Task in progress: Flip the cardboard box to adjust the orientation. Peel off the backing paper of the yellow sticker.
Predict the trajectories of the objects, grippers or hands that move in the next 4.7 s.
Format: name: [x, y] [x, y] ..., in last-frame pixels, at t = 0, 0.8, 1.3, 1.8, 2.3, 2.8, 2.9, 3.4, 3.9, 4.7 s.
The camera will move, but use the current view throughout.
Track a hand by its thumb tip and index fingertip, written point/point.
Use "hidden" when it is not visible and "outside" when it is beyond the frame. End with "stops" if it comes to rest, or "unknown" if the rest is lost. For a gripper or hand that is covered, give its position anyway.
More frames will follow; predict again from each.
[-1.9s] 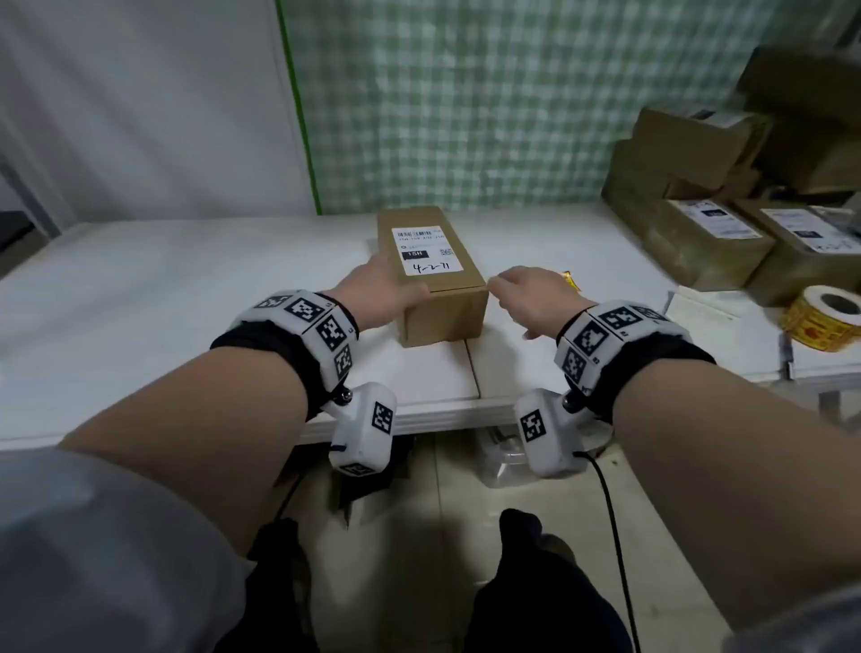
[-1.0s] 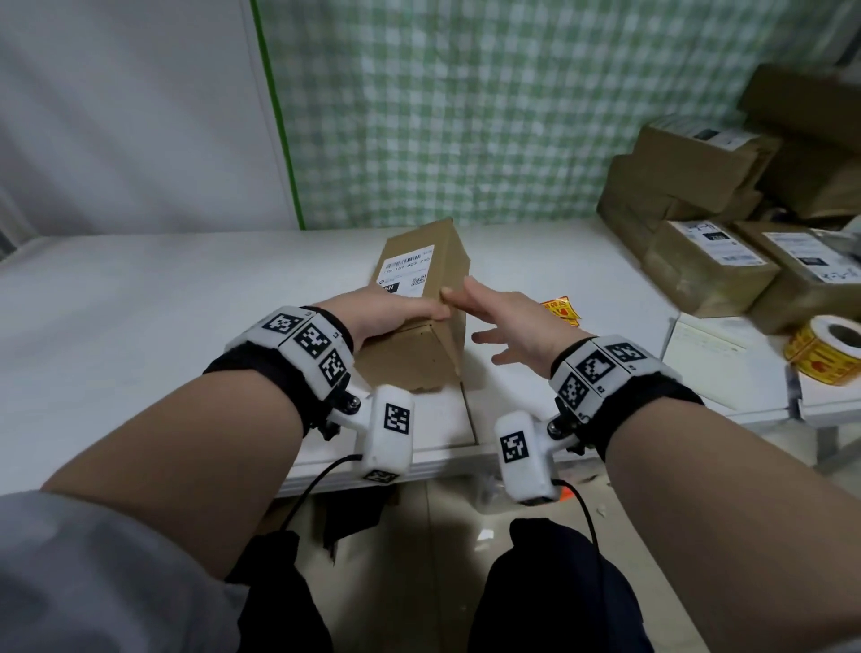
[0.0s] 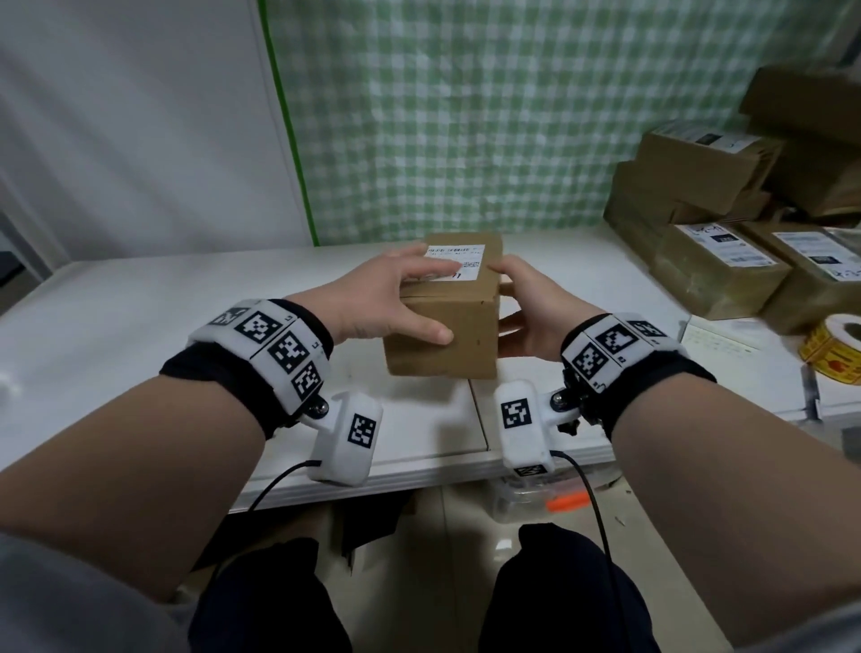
long brown cardboard box: [445, 306] [444, 316] [445, 316] [440, 324] stops
yellow and red sticker: hidden hidden [562, 317] [540, 290] [432, 326] [396, 334] [398, 334] [436, 348] [441, 341] [449, 328]
left hand: [452, 335]/[459, 265] [490, 329]/[477, 297] [499, 336]/[484, 300] [506, 294]/[492, 269] [421, 325]/[431, 307] [404, 334]/[409, 310] [406, 334]/[414, 310] [442, 317]/[437, 338] [431, 319]/[425, 342] [423, 300]/[434, 323]
right hand: [485, 267]/[462, 284] [545, 298]/[537, 307] [568, 328]/[574, 316] [536, 288]/[537, 297] [451, 315]/[458, 323] [433, 337]/[426, 343] [434, 339]/[429, 347] [442, 338]/[443, 347] [445, 341]/[444, 352] [475, 303]/[477, 330]

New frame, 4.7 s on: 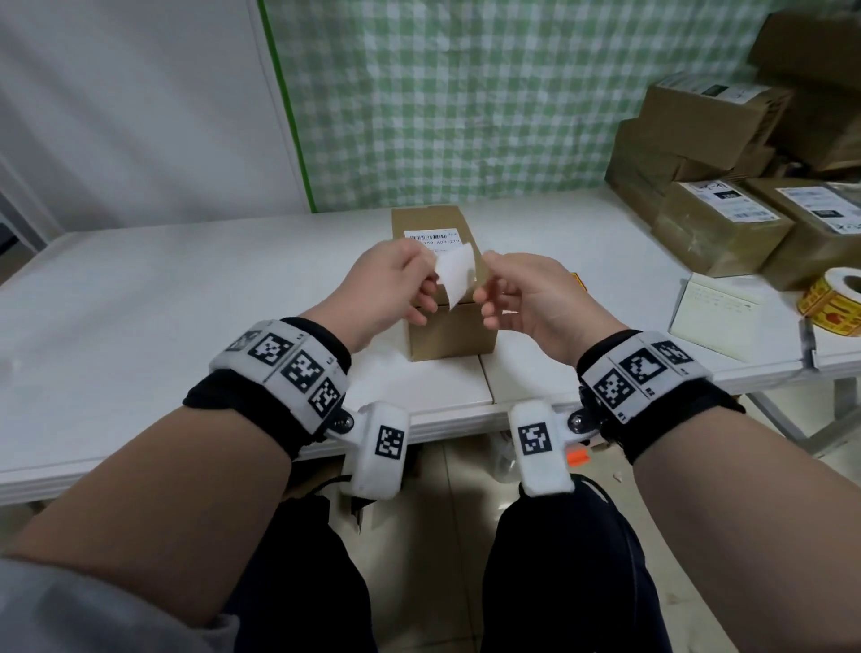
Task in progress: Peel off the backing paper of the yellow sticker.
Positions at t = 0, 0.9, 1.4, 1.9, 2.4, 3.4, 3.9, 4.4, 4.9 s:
yellow and red sticker: [457, 275] [456, 257] [457, 273] [463, 254] [468, 277] [468, 289] [476, 274] [486, 260] [466, 258]
white sticker backing paper: [457, 275] [456, 257] [457, 271] [463, 254] [468, 275] [467, 282] [476, 266] [487, 256] [486, 245]
left hand: [428, 253]/[440, 275] [445, 252]/[448, 258] [455, 244]/[458, 276] [453, 244]/[461, 258] [459, 259]/[482, 274] [459, 256]/[475, 264] [485, 226]/[491, 250] [474, 226]/[489, 232] [462, 234]/[476, 248]
right hand: [481, 255]/[484, 281] [475, 255]/[486, 265] [456, 265]/[466, 282] [472, 254]/[489, 268] [468, 251]/[477, 278] [461, 246]/[468, 279] [472, 224]/[462, 249] [504, 227]/[496, 247] [464, 239]/[483, 269]

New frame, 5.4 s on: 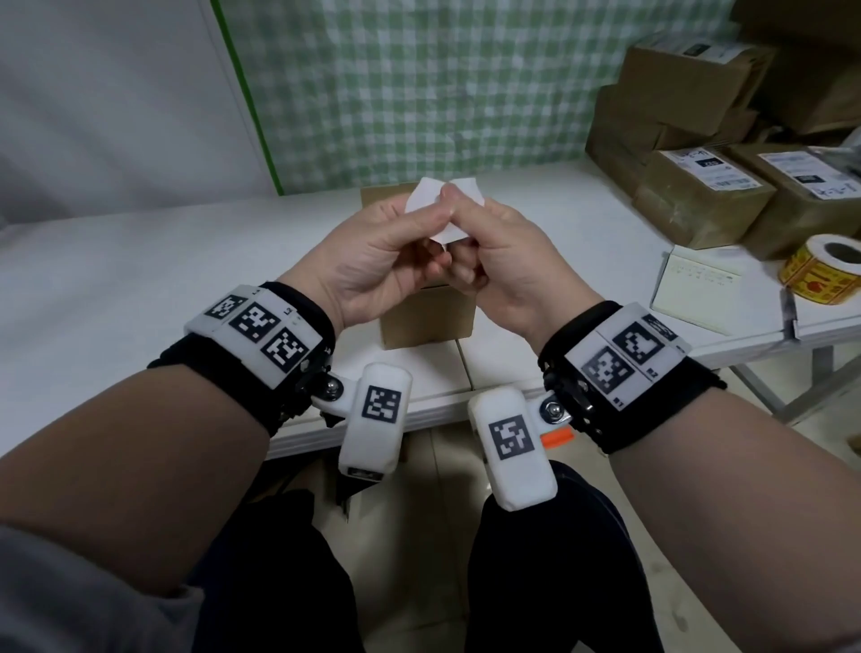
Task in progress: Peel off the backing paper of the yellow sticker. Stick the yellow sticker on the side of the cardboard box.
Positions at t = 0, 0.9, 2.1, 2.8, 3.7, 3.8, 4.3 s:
yellow and red sticker: [429, 205] [432, 207] [460, 223] [436, 287] [426, 325] stops
white sticker backing paper: [461, 203] [484, 223] hidden hidden [568, 286] stops
left hand: [452, 207]/[472, 216] [437, 208]/[440, 200] [491, 229]/[476, 225] [429, 299]/[415, 250] [414, 326]/[384, 289] [415, 323]/[381, 288] [415, 312]/[373, 284]
right hand: [441, 186]/[431, 213] [480, 196]/[454, 208] [551, 286]/[560, 290] [445, 277]/[454, 285] [439, 305]/[438, 322] [438, 304]/[435, 324] [439, 300]/[473, 307]

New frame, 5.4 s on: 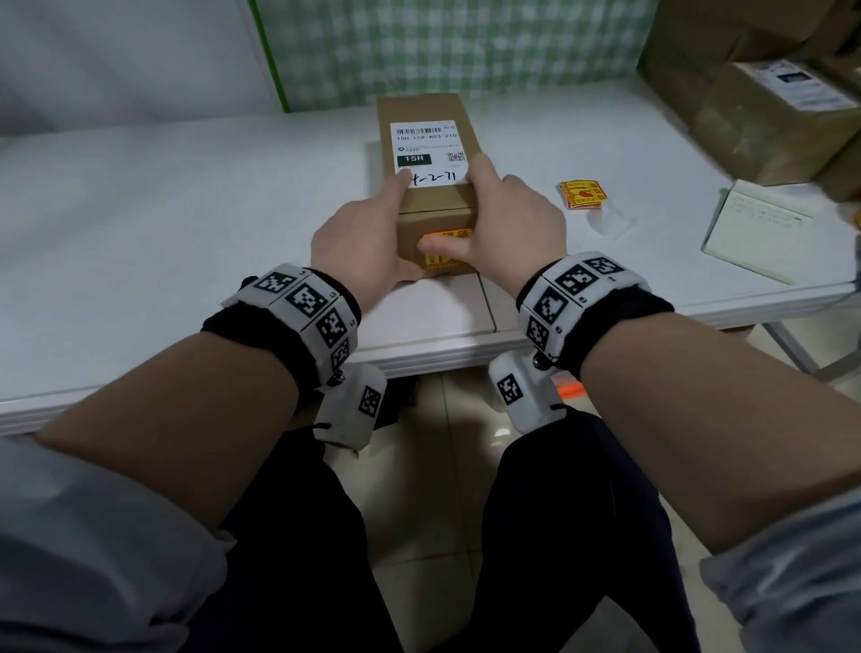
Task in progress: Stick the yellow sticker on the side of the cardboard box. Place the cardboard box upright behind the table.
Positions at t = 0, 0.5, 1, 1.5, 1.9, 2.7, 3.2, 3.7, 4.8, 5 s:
long brown cardboard box: [432, 182] [435, 182] [436, 179] [439, 179] [432, 181] [432, 61] outside [432, 15] [408, 26] [407, 24]
yellow and red sticker: [447, 248] [448, 248] [448, 246] [448, 246] [446, 246] [436, 26] outside outside outside outside
left hand: [426, 267]/[403, 174] [448, 248]/[407, 177] [438, 266]/[405, 176] [418, 262]/[403, 172] [422, 250]/[406, 177] [414, 131]/outside outside outside outside outside
right hand: [423, 243]/[470, 184] [444, 225]/[477, 186] [445, 263]/[475, 198] [472, 257]/[500, 167] [436, 238]/[479, 191] [456, 102]/outside [461, 42]/outside [445, 6]/outside outside outside

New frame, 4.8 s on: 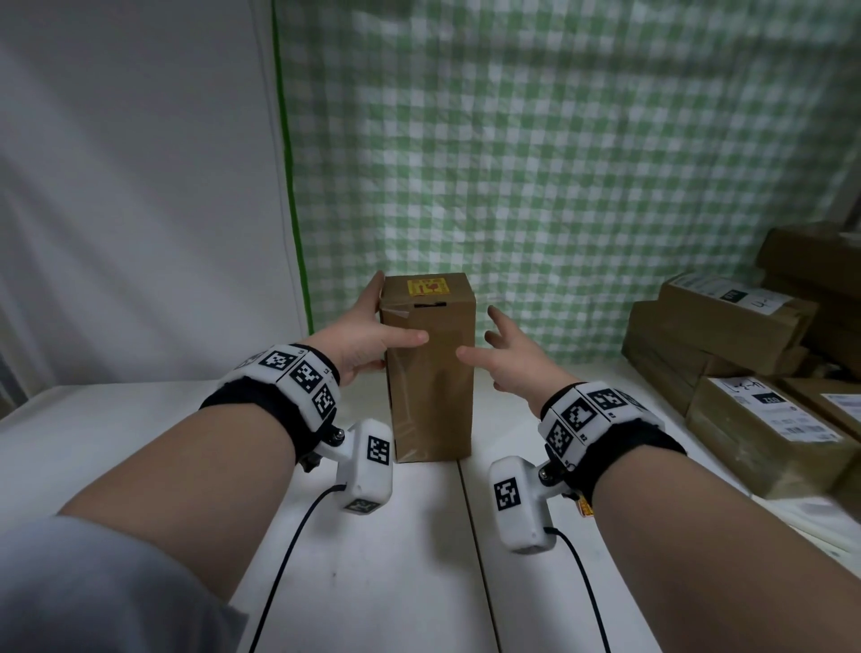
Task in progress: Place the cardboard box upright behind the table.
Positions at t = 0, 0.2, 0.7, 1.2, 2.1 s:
left hand: [429, 338]/[384, 275] [427, 335]/[379, 270] [421, 329]/[374, 265] [416, 353]/[426, 277] [422, 339]/[404, 253]
right hand: [453, 347]/[490, 305] [453, 347]/[489, 304] [450, 337]/[492, 291] [431, 339]/[426, 271] [466, 328]/[452, 262]

